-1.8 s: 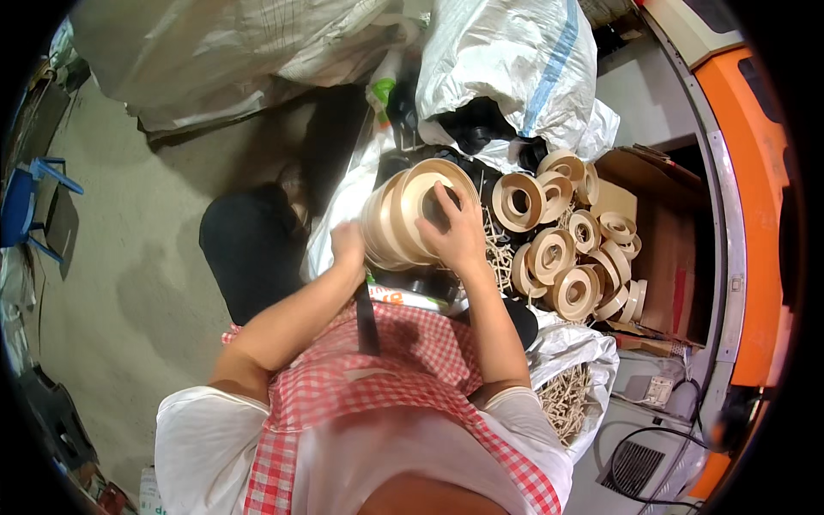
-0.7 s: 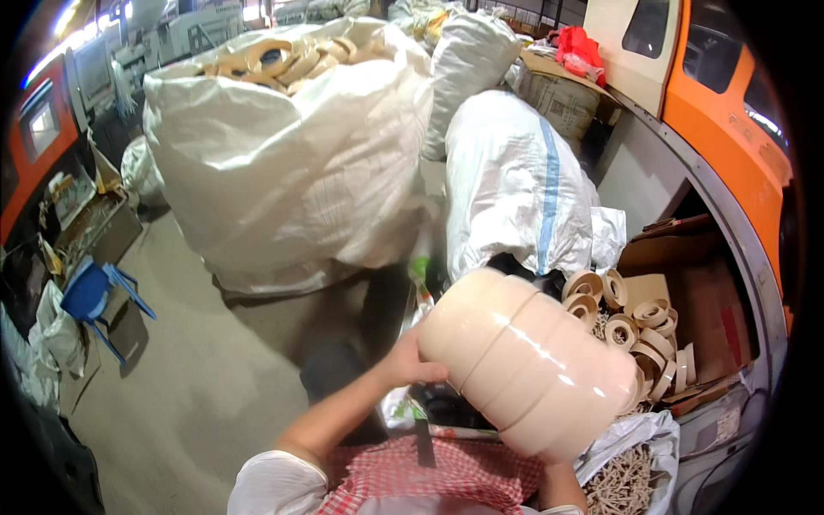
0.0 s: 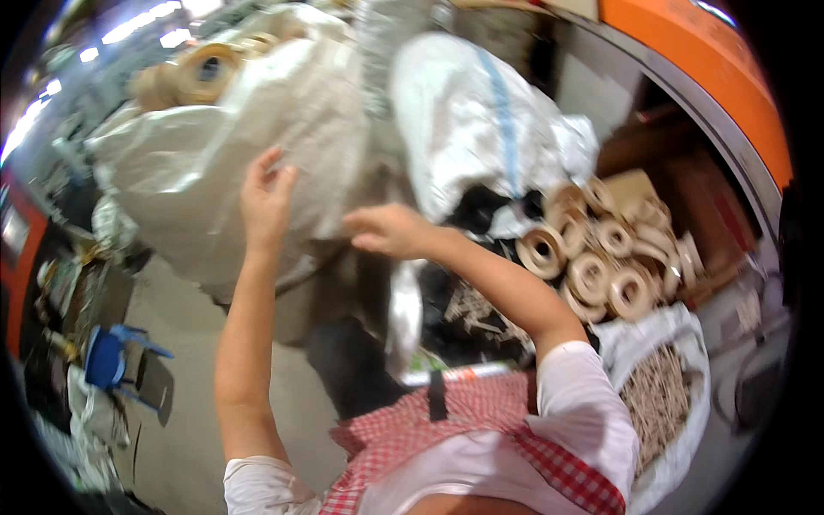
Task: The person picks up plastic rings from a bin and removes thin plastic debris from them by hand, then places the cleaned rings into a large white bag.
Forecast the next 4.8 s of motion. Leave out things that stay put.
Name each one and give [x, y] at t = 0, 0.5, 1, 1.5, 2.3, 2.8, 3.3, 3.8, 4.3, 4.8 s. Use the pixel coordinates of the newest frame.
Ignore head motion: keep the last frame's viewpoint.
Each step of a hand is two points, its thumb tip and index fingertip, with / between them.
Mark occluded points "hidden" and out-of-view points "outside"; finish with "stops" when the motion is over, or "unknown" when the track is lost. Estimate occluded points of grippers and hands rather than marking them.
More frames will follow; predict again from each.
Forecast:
beige plastic ring: [590, 277] [585, 276] [559, 287] [428, 230] [467, 272] [474, 274] [471, 277] [470, 285] [452, 318] [441, 318]
beige plastic ring: [541, 252] [541, 252] [541, 252] [541, 252] [541, 252] [541, 252] [541, 252] [541, 252] [539, 279] [431, 220]
black plastic cap: hidden hidden hidden [472, 238] hidden hidden hidden hidden hidden [430, 302]
left hand: [288, 167]/[276, 152] [458, 313]/[461, 294] [469, 312]/[471, 294] [450, 236]/[439, 229] [476, 277]/[476, 259] [484, 284]/[482, 256] [486, 285]/[482, 261] [480, 288]/[479, 271] [459, 316]/[440, 286] [438, 222]/[418, 216]
right hand: [360, 245]/[350, 222] [564, 277]/[581, 259] [544, 294]/[552, 274] [485, 235]/[489, 227] [474, 291]/[484, 259] [494, 278]/[497, 267] [486, 288]/[499, 258] [478, 302]/[483, 294] [523, 293]/[532, 275] [471, 233]/[474, 224]

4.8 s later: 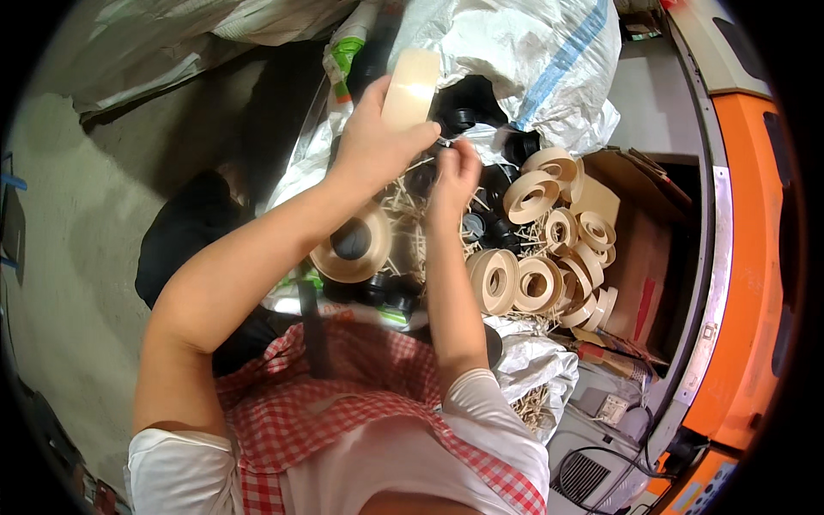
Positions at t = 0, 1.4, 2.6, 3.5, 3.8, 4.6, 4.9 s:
beige plastic ring: [408, 100] [432, 232] [350, 242] stops
beige plastic ring: [494, 281] [494, 281] [441, 173] [426, 190] [426, 233] [435, 207] [367, 235]
left hand: [432, 127]/[400, 88] [440, 256]/[446, 199] [436, 172]/[430, 141] [448, 205]/[443, 169] [454, 235]/[454, 202] [438, 240]/[442, 182] [362, 209]/[357, 181]
right hand: [449, 150]/[457, 139] [434, 255]/[473, 213] [442, 206]/[466, 178] [443, 191]/[450, 171] [419, 255]/[447, 216] [437, 234]/[428, 236] [466, 281]/[484, 271]

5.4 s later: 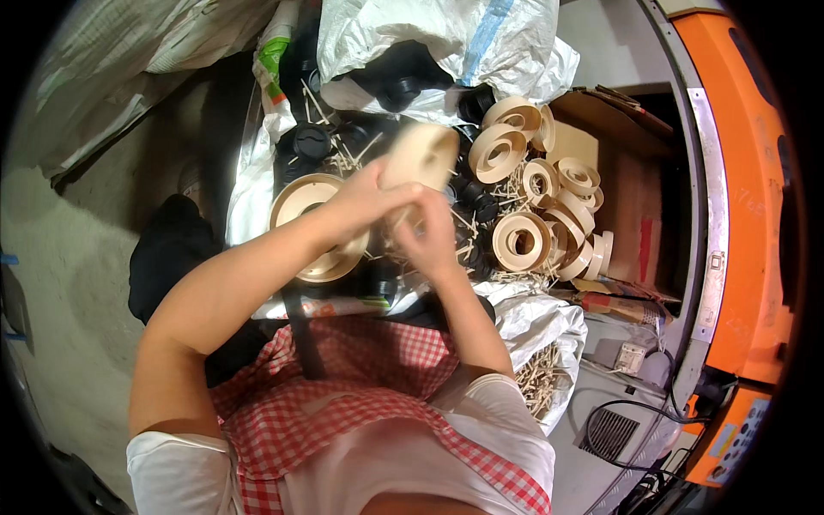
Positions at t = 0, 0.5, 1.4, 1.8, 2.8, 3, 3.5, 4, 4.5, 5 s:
beige plastic ring: hidden hidden hidden hidden hidden hidden hidden [342, 251] [477, 325] hidden
beige plastic ring: hidden hidden hidden hidden hidden hidden hidden [334, 243] [443, 360] hidden
beige plastic ring: [318, 227] [318, 227] [318, 227] [318, 227] [318, 227] [318, 227] [318, 227] [316, 215] [340, 275] hidden
beige plastic ring: [418, 170] [388, 125] [399, 158] [396, 207] [401, 209] [394, 206] [345, 150] [299, 202] [297, 391] hidden
black plastic cap: hidden [448, 174] [457, 178] hidden hidden hidden [352, 110] hidden hidden hidden
left hand: [421, 188]/[414, 170] [402, 159]/[383, 126] [428, 188]/[416, 133] [427, 217]/[429, 180] [417, 236]/[407, 164] [416, 230]/[404, 158] [363, 221]/[372, 133] [292, 237]/[304, 166] [280, 341]/[258, 240] unknown
right hand: [401, 215]/[412, 189] [436, 189]/[456, 175] [455, 199]/[460, 198] [403, 228]/[429, 200] [412, 228]/[420, 193] [413, 214]/[434, 184] [400, 224]/[384, 238] [370, 205]/[339, 200] [367, 343]/[411, 283] unknown

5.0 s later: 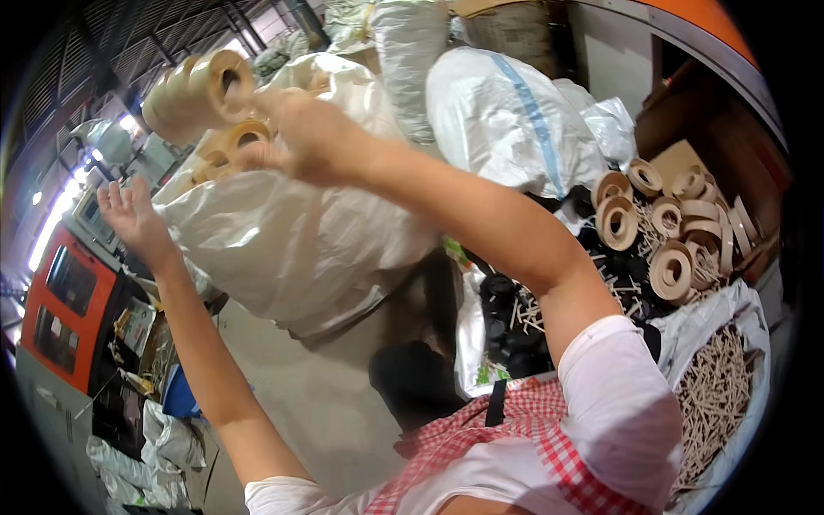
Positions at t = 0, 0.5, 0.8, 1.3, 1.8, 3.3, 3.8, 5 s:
beige plastic ring: [672, 270] [672, 270] [675, 277] [654, 277] [598, 324] stops
beige plastic ring: hidden hidden [700, 254] [674, 336] [539, 310] [539, 310] [558, 254] [488, 253]
beige plastic ring: hidden hidden hidden [689, 215] [677, 223] [593, 289] [593, 289] hidden
beige plastic ring: hidden [684, 178] [684, 178] [684, 178] [684, 178] [675, 186] [610, 274] hidden
left hand: [145, 185]/[123, 179] [504, 301]/[509, 280] [532, 309]/[536, 292] [539, 319]/[548, 295] [528, 303]/[527, 283] [531, 311]/[531, 294] [543, 278]/[538, 265] [475, 260]/[465, 243]
right hand: [255, 170]/[250, 109] [628, 261]/[637, 249] [689, 247]/[703, 247] [642, 271]/[642, 285] [662, 220]/[671, 216] [671, 231]/[674, 221] [637, 226]/[640, 234] [496, 278]/[502, 265]

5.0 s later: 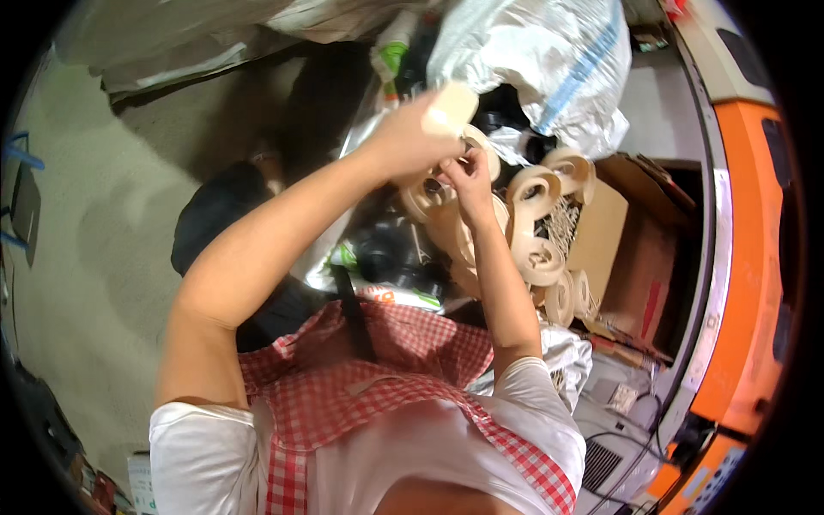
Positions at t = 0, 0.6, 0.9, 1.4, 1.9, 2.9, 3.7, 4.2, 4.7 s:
beige plastic ring: [442, 122] [448, 179] [427, 187] [368, 230] [364, 232] [364, 232] [364, 232] hidden hidden
beige plastic ring: hidden hidden hidden [512, 137] [446, 106] [443, 209] [414, 199] [376, 231] [376, 231]
beige plastic ring: [426, 196] [426, 196] [426, 196] [426, 196] [426, 196] [426, 196] [456, 196] [471, 145] [465, 148]
left hand: [459, 147]/[449, 101] [462, 208]/[464, 176] [440, 191]/[437, 162] [402, 202]/[391, 158] [435, 100]/[420, 83] [477, 208]/[473, 192] [427, 181]/[413, 156] [474, 154]/[459, 145] [490, 155]/[479, 134]
right hand: [434, 164]/[447, 151] [452, 197]/[459, 181] [463, 177]/[477, 160] [526, 145]/[521, 137] [409, 250]/[410, 236] [442, 222]/[450, 193] [435, 213]/[453, 184] [461, 182]/[483, 165] [431, 287]/[429, 274]

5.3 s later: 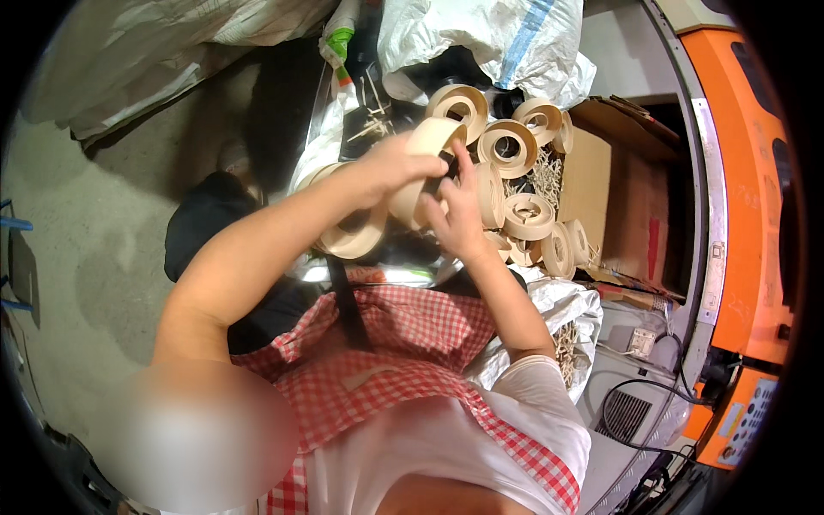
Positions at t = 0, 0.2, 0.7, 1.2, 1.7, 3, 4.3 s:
beige plastic ring: [426, 167] [418, 173] [431, 156] [375, 203] [362, 207] stops
beige plastic ring: hidden hidden hidden [436, 180] [465, 117] [448, 151] [395, 197]
beige plastic ring: [488, 196] [488, 196] [488, 196] [488, 196] [488, 196] hidden [424, 77]
black plastic cap: [443, 174] [433, 187] [401, 196] [374, 205] [371, 208] [371, 208] hidden
left hand: [447, 169]/[449, 148] [447, 173]/[447, 155] [446, 177]/[440, 142] [370, 166]/[359, 157] [446, 154]/[455, 106] [463, 176]/[460, 151] [433, 93]/[422, 87]
right hand: [430, 192]/[441, 190] [427, 200]/[434, 183] [440, 176]/[441, 164] [433, 196]/[450, 178] [509, 131]/[481, 118] [442, 174]/[460, 156] [419, 126]/[437, 85]

